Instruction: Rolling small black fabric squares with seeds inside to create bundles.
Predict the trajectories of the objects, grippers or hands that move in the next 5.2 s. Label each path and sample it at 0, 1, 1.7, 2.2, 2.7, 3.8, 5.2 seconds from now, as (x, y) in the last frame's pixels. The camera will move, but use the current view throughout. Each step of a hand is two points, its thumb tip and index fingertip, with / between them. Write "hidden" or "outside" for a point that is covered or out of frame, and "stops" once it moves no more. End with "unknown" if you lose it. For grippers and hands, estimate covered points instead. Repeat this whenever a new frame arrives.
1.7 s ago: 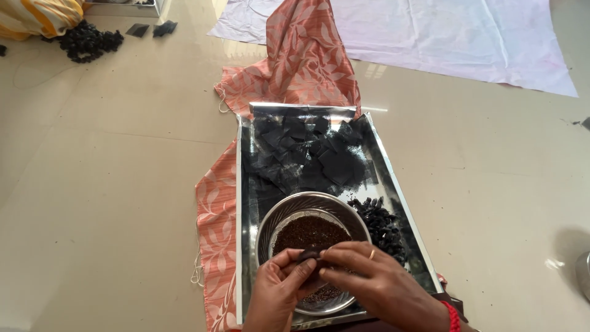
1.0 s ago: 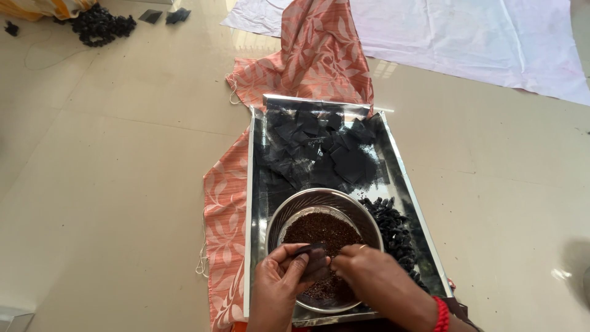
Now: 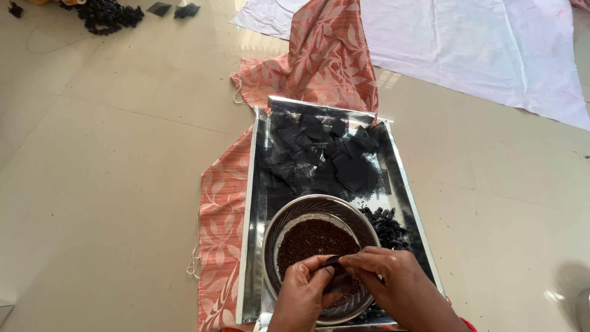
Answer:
black fabric square: (336, 267) (337, 267) (333, 268) (335, 267) (335, 268) (332, 261) (337, 280)
left hand: (331, 265)/(344, 261) (325, 262)/(338, 255) (327, 265)/(339, 261) (324, 262)/(336, 260) (326, 268)/(334, 262) (327, 262)/(329, 255) (320, 277)/(328, 270)
right hand: (353, 273)/(341, 259) (352, 291)/(337, 238) (355, 278)/(344, 266) (353, 281)/(345, 268) (354, 281)/(345, 269) (345, 279)/(338, 261) (351, 294)/(335, 267)

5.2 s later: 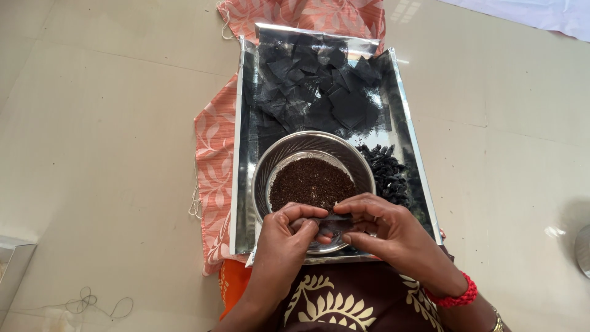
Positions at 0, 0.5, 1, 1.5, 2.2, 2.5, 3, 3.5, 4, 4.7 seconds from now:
black fabric square: (334, 223) (331, 220) (340, 225) (341, 218) (345, 223) (344, 224) (342, 226) (354, 224) (343, 224) (338, 224)
left hand: (317, 221)/(326, 215) (336, 234)/(337, 218) (335, 228)/(337, 216) (337, 224)/(329, 196) (338, 224)/(344, 212) (337, 225)/(338, 217) (337, 224)/(336, 221) (349, 236)/(349, 229) (338, 225)/(335, 221) (337, 227)/(331, 218)
right hand: (347, 236)/(332, 210) (350, 223)/(342, 216) (348, 225)/(345, 217) (347, 228)/(340, 211) (351, 227)/(344, 219) (352, 228)/(343, 219) (349, 233)/(345, 227) (361, 220)/(355, 224) (364, 235)/(347, 210) (354, 240)/(337, 209)

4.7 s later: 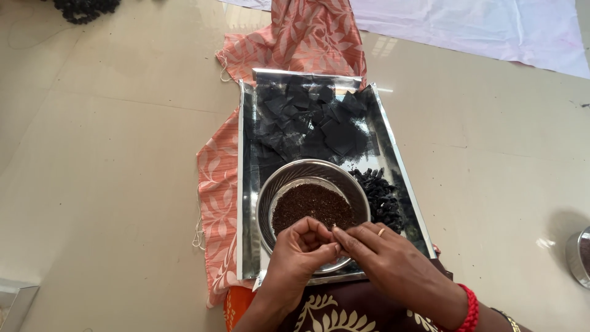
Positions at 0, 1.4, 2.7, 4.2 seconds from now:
left hand: (336, 246)/(330, 239) (338, 253)/(328, 238) (347, 252)/(346, 239) (341, 174)/(334, 163)
right hand: (354, 258)/(335, 229) (346, 251)/(345, 247) (386, 217)/(387, 202) (360, 170)/(353, 166)

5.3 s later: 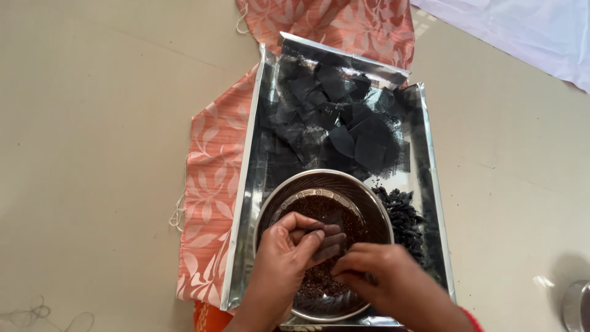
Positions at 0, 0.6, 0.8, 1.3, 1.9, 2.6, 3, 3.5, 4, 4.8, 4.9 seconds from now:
black fabric square: (327, 234) (332, 253) (333, 254) (337, 255) (340, 255) (331, 256) (328, 260) (328, 262) (335, 262) (353, 257) (351, 258)
left hand: (321, 231)/(323, 229) (330, 247)/(345, 245) (329, 249)/(345, 246) (330, 251)/(345, 246) (331, 250)/(345, 246) (323, 251)/(340, 249) (322, 257)/(334, 255) (322, 262)/(330, 258) (330, 260)/(327, 255) (341, 257)/(340, 251) (341, 257)/(337, 247)
right hand: (344, 285)/(337, 273) (355, 260)/(344, 245) (354, 260)/(345, 244) (358, 262)/(350, 247) (364, 264)/(356, 249) (352, 276)/(342, 251) (346, 273)/(342, 259) (347, 268)/(344, 259) (343, 265)/(338, 250) (360, 256)/(354, 247) (358, 259)/(351, 250)

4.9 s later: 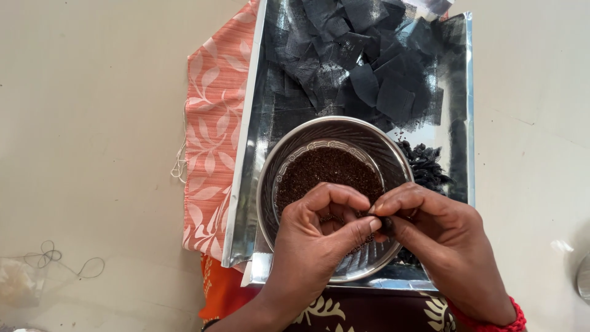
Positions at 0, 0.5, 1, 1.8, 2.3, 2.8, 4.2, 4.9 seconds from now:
black fabric square: (383, 222) (378, 225) (371, 223) (371, 227) (390, 236) (377, 235) (366, 232) hidden
left hand: (373, 222)/(368, 210) (367, 220)/(373, 210) (363, 223)/(368, 213) (365, 227)/(364, 219) (386, 245)/(382, 235) (369, 238)/(364, 231) (360, 225)/(346, 211) (392, 235)/(392, 187)
right hand: (390, 224)/(383, 214) (388, 225)/(379, 215) (377, 232)/(373, 213) (387, 241)/(369, 199) (406, 230)/(417, 262) (379, 245)/(389, 247) (381, 243)/(367, 211) (425, 225)/(430, 221)

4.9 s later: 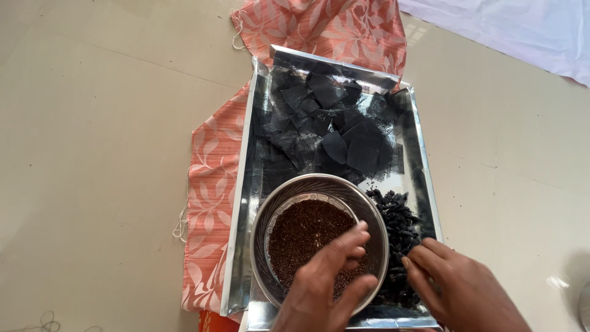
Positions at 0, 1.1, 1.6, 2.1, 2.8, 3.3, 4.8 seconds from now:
black fabric square: (335, 148) (333, 155) (328, 206) (332, 251) (339, 266) (339, 257) (338, 248)
left hand: (372, 278)/(365, 235) (344, 265)/(348, 254) (298, 221)/(321, 219) (315, 237)/(328, 238) (330, 246)/(341, 243) (337, 253)/(349, 247) (334, 249)/(344, 240)
right hand: (409, 269)/(414, 264) (341, 174)/(342, 148) (356, 220)/(345, 210) (347, 294)/(342, 272) (363, 276)/(357, 265) (363, 265)/(348, 246) (361, 262)/(356, 252)

